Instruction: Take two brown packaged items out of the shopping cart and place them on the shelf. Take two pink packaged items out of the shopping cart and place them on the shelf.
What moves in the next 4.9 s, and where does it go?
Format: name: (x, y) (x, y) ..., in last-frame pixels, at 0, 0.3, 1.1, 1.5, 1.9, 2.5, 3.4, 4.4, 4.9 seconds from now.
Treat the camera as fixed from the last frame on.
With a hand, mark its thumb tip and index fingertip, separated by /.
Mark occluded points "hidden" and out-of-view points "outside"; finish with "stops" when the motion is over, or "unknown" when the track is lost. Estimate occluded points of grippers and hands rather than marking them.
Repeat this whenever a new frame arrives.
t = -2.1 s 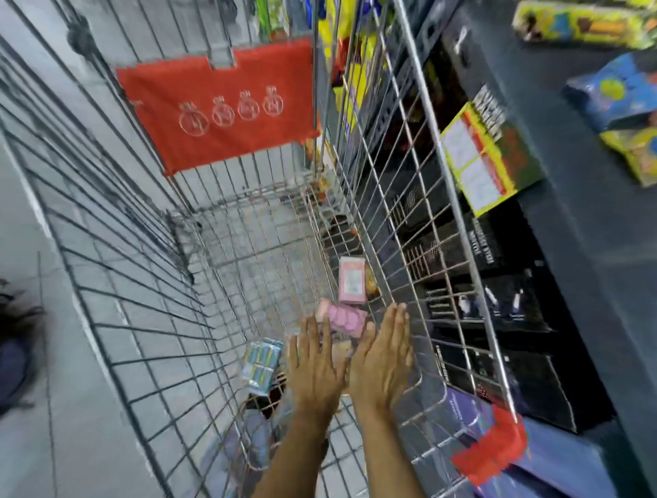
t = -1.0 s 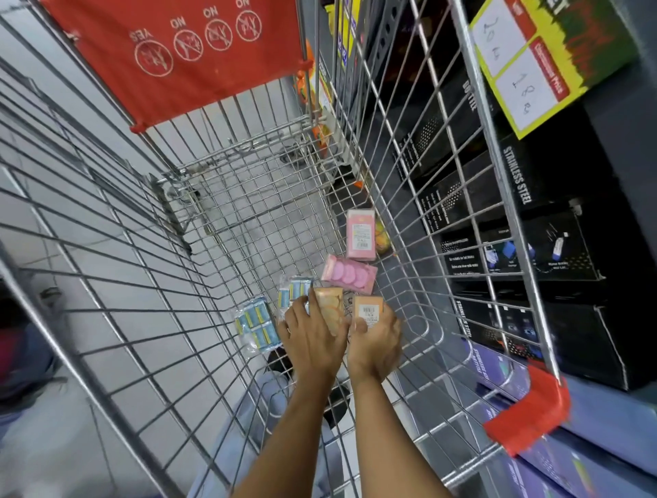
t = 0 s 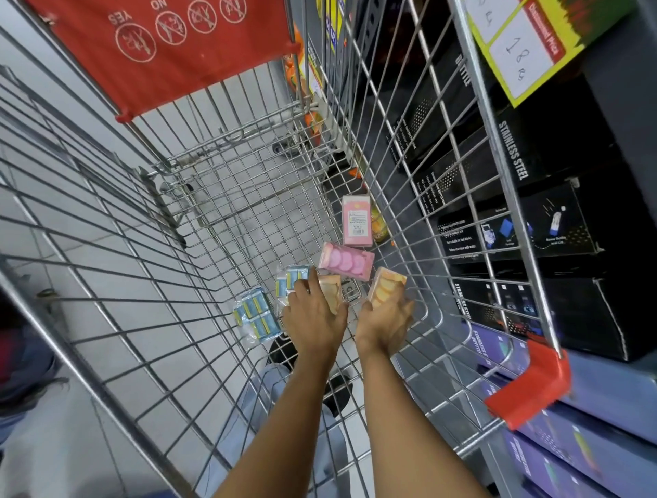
brown packet: (331, 293) (340, 294) hidden hidden hidden outside stops
brown packet: (386, 287) (391, 285) outside outside outside outside stops
left hand: (344, 298)/(308, 268) (353, 293)/(314, 268) outside unknown

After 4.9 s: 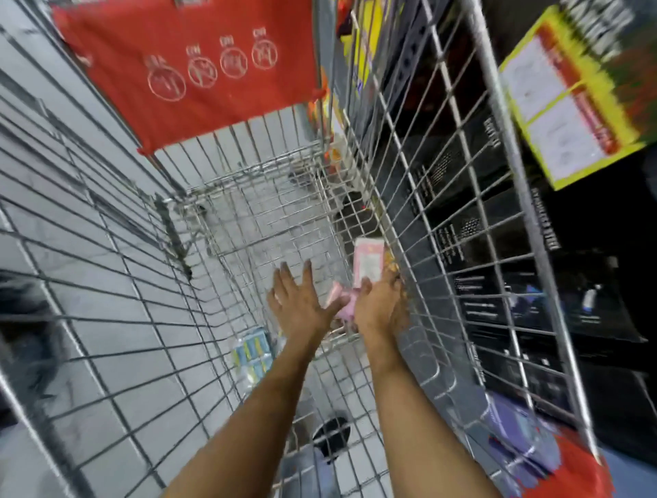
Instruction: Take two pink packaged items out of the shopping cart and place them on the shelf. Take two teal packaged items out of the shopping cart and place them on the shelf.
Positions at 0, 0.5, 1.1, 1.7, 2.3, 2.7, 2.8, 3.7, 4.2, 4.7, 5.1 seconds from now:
pink packet: (343, 302) (292, 272) (306, 263) (298, 255) (327, 147) hidden hidden outside outside stops
pink packet: (369, 261) (332, 263) (355, 267) (355, 265) (499, 156) hidden hidden hidden hidden hidden hidden
left hand: (346, 292)/(304, 257) (283, 257)/(261, 219) (323, 277)/(298, 231) (318, 269)/(273, 234) (401, 192)/(322, 87) unknown
right hand: (370, 276)/(391, 269) (331, 293)/(338, 278) (343, 284)/(370, 265) (342, 282)/(371, 256) (471, 230)/(593, 142) unknown

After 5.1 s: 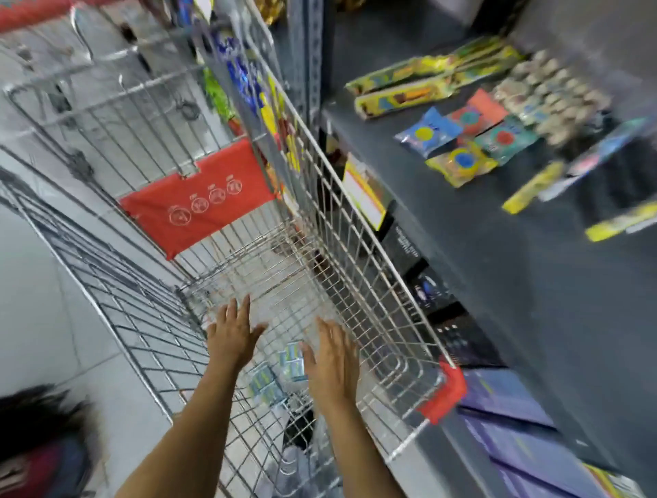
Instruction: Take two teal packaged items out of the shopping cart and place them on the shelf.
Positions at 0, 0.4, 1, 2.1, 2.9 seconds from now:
teal striped packet: (266, 384) (266, 384) (274, 339) (290, 240) outside
teal striped packet: (294, 360) (294, 360) (324, 335) (357, 238) outside
left hand: (268, 324)/(244, 296) (274, 377)/(267, 319) (295, 337)/(258, 343) (317, 241)/(266, 238) outside
right hand: (300, 341)/(315, 318) (292, 364)/(286, 344) (314, 349)/(330, 325) (342, 269)/(381, 234) outside

